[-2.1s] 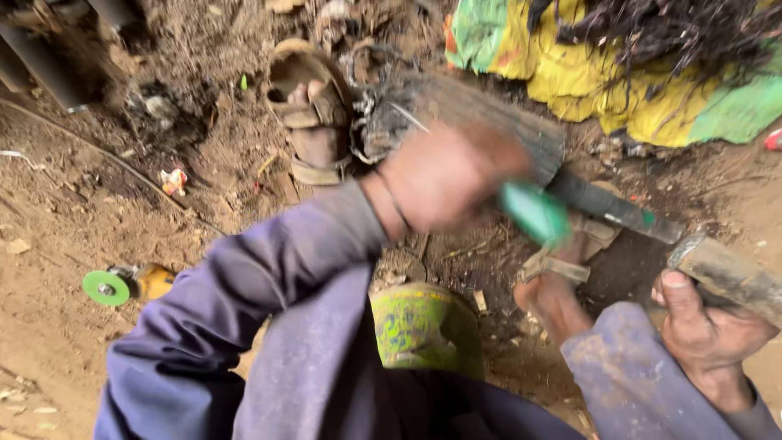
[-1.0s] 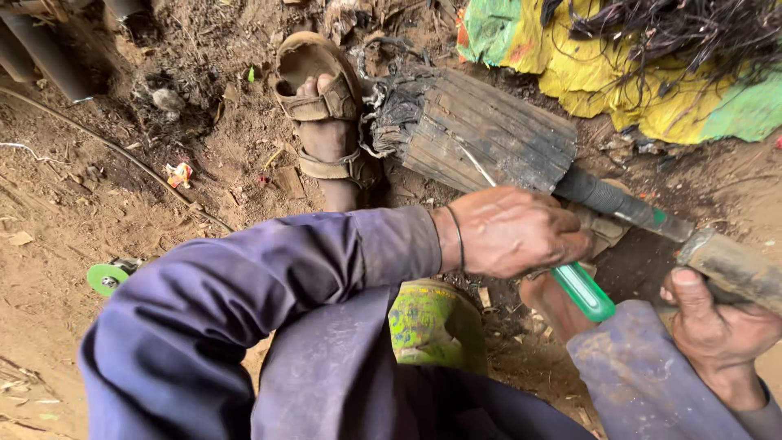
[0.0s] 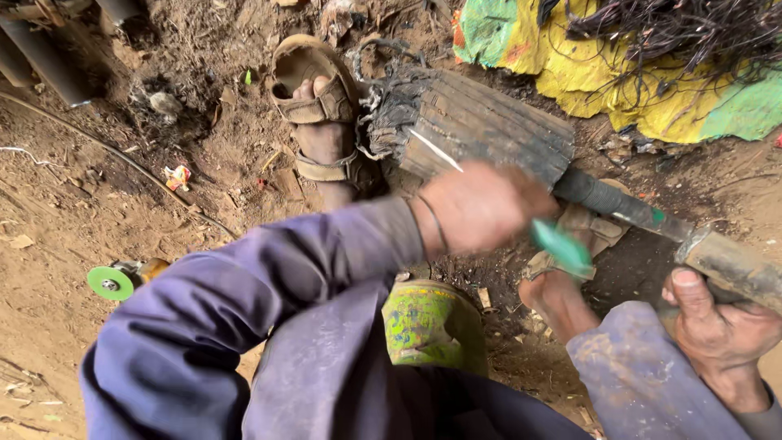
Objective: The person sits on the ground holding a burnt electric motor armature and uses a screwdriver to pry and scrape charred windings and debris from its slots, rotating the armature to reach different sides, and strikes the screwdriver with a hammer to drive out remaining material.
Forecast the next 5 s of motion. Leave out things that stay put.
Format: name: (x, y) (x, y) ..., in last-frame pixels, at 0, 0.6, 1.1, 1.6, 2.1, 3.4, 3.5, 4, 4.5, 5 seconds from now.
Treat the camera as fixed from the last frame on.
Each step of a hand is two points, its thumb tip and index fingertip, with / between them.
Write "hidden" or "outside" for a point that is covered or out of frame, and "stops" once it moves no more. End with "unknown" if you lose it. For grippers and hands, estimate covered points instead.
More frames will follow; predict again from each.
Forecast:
green-handled screwdriver: (507, 205) (576, 259) (585, 249) (562, 225) (429, 148) (405, 168) (403, 168) (375, 157) (393, 155) (511, 259)
metal hammer: (731, 286) (743, 304) (767, 328) (734, 334) (721, 306) (694, 294) (692, 292) (689, 291) (689, 286) (689, 283)
left hand: (530, 222)/(560, 209) (591, 281)/(589, 263) (594, 258)/(604, 242) (573, 237)/(580, 222) (457, 152)/(469, 140) (445, 191)/(471, 158) (436, 178)/(466, 149) (412, 164)/(441, 133) (427, 177)/(447, 150) (501, 295)/(539, 270)
right hand: (681, 268)/(681, 280) (694, 284)/(687, 298) (693, 317)/(690, 320) (677, 305)/(671, 302) (678, 297)/(684, 286) (643, 281)/(652, 269) stops

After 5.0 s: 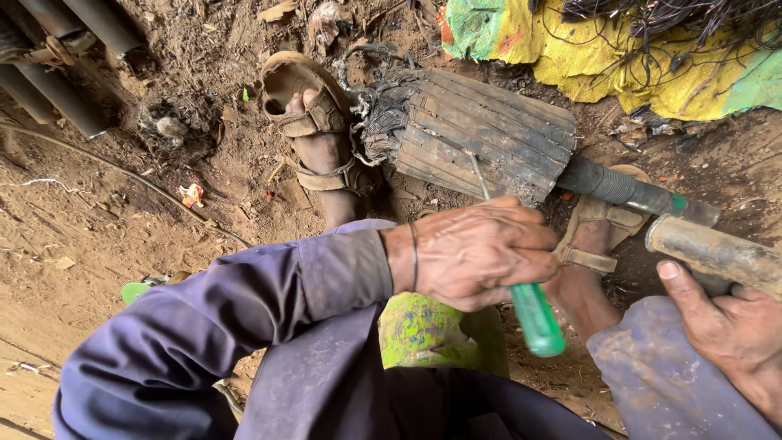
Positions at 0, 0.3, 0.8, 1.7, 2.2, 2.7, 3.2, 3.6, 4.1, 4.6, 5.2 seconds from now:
green-handled screwdriver: (513, 259) (257, 139) (375, 105) hidden hidden hidden (574, 270) (588, 259) (577, 272) (577, 261) (533, 219)
metal hammer: (718, 271) (714, 273) (702, 267) (738, 254) (684, 242) (685, 253) (746, 302) outside outside (777, 377) (759, 347)
left hand: (505, 296)/(543, 270) (198, 77)/(239, 75) (390, 105)/(390, 119) unknown
right hand: (670, 271)/(676, 260) (667, 273)/(672, 262) (657, 264)/(663, 250) (690, 255)/(697, 258) (641, 244)/(650, 248) (635, 251)/(649, 247) (700, 294)/(708, 288) (726, 356)/(735, 344) (721, 357)/(732, 344) (705, 349)/(713, 336) (675, 316)/(685, 301)

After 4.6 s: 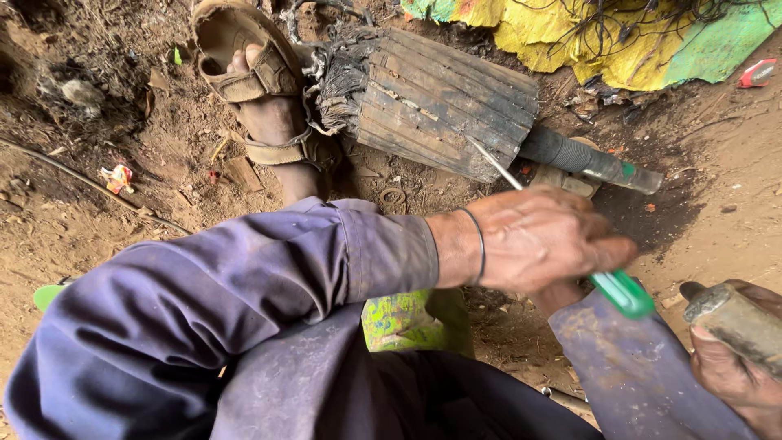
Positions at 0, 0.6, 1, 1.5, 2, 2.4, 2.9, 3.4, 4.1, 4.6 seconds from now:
green-handled screwdriver: (562, 229) (517, 187) (539, 214) (559, 209) (549, 212) (541, 198) (547, 194) (528, 182) (467, 90) (387, 81)
metal hammer: (739, 330) (727, 302) (731, 305) (732, 310) (732, 294) (723, 306) (705, 300) (695, 265) (695, 257) (681, 254)
left hand: (588, 274)/(620, 249) (546, 229)/(587, 194) (566, 261)/(586, 239) (586, 240)/(602, 222) (581, 241)/(588, 224) (578, 230)/(601, 208) (580, 222)/(593, 202) (562, 209)/(587, 193) (492, 132)/(515, 85) (449, 82)/(425, 81)
right hand: (674, 310)/(680, 296) (649, 280)/(658, 265) (669, 301)/(676, 286) (674, 313)/(680, 297) (671, 305)/(678, 289) (660, 299)/(667, 284) (655, 291)/(661, 274) (640, 268)/(646, 251) (661, 249)/(654, 264) (642, 249)/(644, 256)

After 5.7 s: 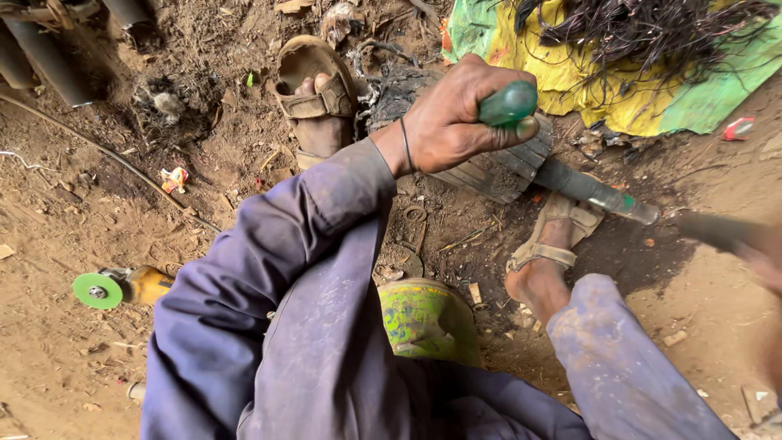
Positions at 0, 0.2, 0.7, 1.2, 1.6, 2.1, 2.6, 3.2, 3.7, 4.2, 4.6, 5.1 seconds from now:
green-handled screwdriver: (495, 112) (489, 111) (447, 93) (481, 122) (530, 232) (534, 213) (497, 174) (526, 200) (514, 192) (508, 182) (395, 81) (436, 72)
metal hammer: (733, 235) (714, 146) (695, 217) (689, 226) (705, 239) (694, 249) (626, 261) (693, 302) (635, 270) (674, 273) (644, 262) (644, 258)
left hand: (532, 132)/(520, 114) (521, 128)/(503, 116) (489, 91)/(467, 97) (527, 142)/(503, 141) (544, 254)/(558, 237) (560, 233)/(565, 218) (542, 197)/(543, 186) (553, 216)/(552, 205) (542, 208)/(547, 196) (538, 185)/(544, 173) (417, 61)/(409, 73) (459, 35)/(450, 67)
right hand: (630, 201)/(636, 193) (638, 183)/(647, 172) (650, 217)/(648, 224) (638, 224)/(641, 221) (664, 235)/(661, 240) (664, 248)/(657, 261) (606, 261)/(609, 249) (576, 265)/(588, 251) (616, 275)/(615, 265) (628, 255)/(628, 255) (610, 255)/(608, 261) (608, 248)/(605, 262)

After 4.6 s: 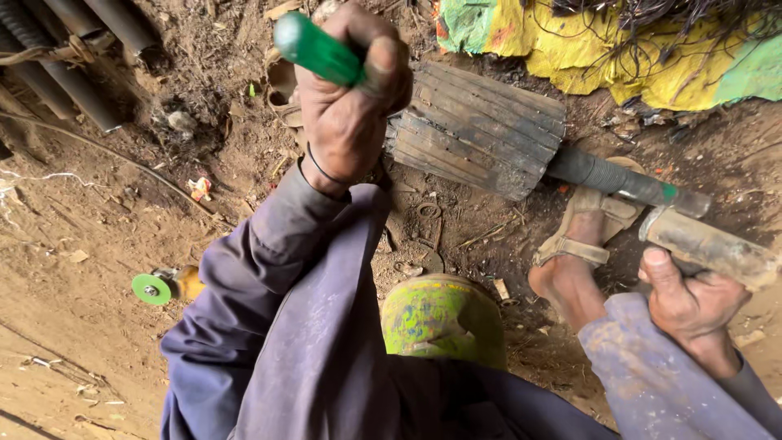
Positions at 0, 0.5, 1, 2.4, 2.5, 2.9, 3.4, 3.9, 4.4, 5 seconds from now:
green-handled screwdriver: (367, 83) (409, 68) (459, 129) (257, 81) (255, 81) (242, 108) (273, 99) (277, 98) (276, 94) (460, 184)
metal hammer: (699, 259) (697, 256) (698, 256) outside outside (777, 131) (686, 88) (754, 207) (561, 243) (710, 417)
left hand: (385, 58)/(383, 71) (429, 23)/(425, 60) (502, 119)/(504, 119) (243, 29)/(269, 62) (235, 27)/(266, 61) (224, 54)/(259, 82) (266, 45)/(292, 72) (276, 50)/(298, 74) (282, 56)/(300, 72) (475, 223)/(481, 167)
right hand: (654, 251)/(653, 257) (650, 244)/(648, 260) (650, 244)/(647, 259) (664, 216)/(679, 225) (623, 218)/(639, 231) (679, 164)/(671, 206) (616, 115)/(626, 141) (616, 213)/(627, 227) (485, 227)/(505, 217) (618, 379)/(620, 370)

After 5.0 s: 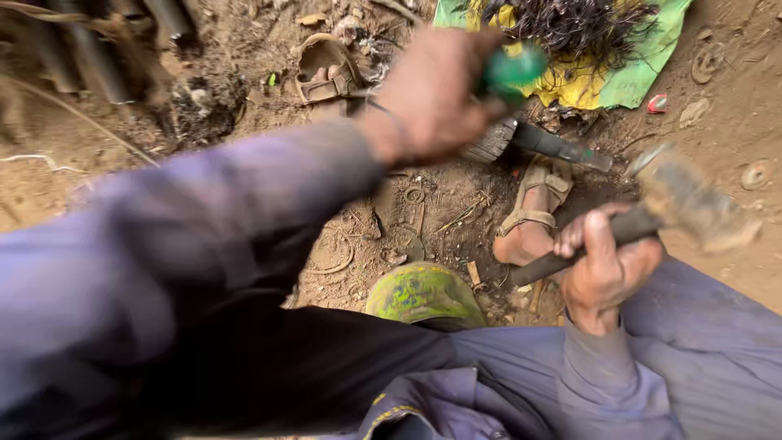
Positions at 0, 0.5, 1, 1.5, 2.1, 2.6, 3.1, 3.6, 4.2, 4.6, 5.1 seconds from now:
green-handled screwdriver: (489, 79) (508, 143) (500, 123) (492, 124) (528, 147) (517, 140) (511, 137) (503, 138) (495, 135) stops
metal hammer: (648, 218) (676, 223) (634, 187) (680, 206) (671, 203) (693, 240) (691, 242) (591, 210) (580, 208) (594, 211) (559, 208)
left hand: (499, 104)/(500, 68) (540, 164)/(537, 152) (527, 124)/(515, 117) (522, 138)/(518, 120) (550, 168)/(558, 148) (547, 158)/(539, 145) (541, 155)/(533, 142) (530, 166)/(530, 144) (526, 166)/(520, 146) (523, 162)/(519, 140) (531, 156)/(532, 134)
right hand: (593, 216)/(591, 219) (633, 217)/(620, 236) (602, 197)/(598, 207) (622, 187)/(619, 204) (622, 201)/(623, 215) (656, 233)/(647, 246) (631, 209)/(618, 230) (567, 220)/(571, 223) (556, 213)/(558, 220) (555, 212)/(561, 218) (534, 223)/(548, 216)

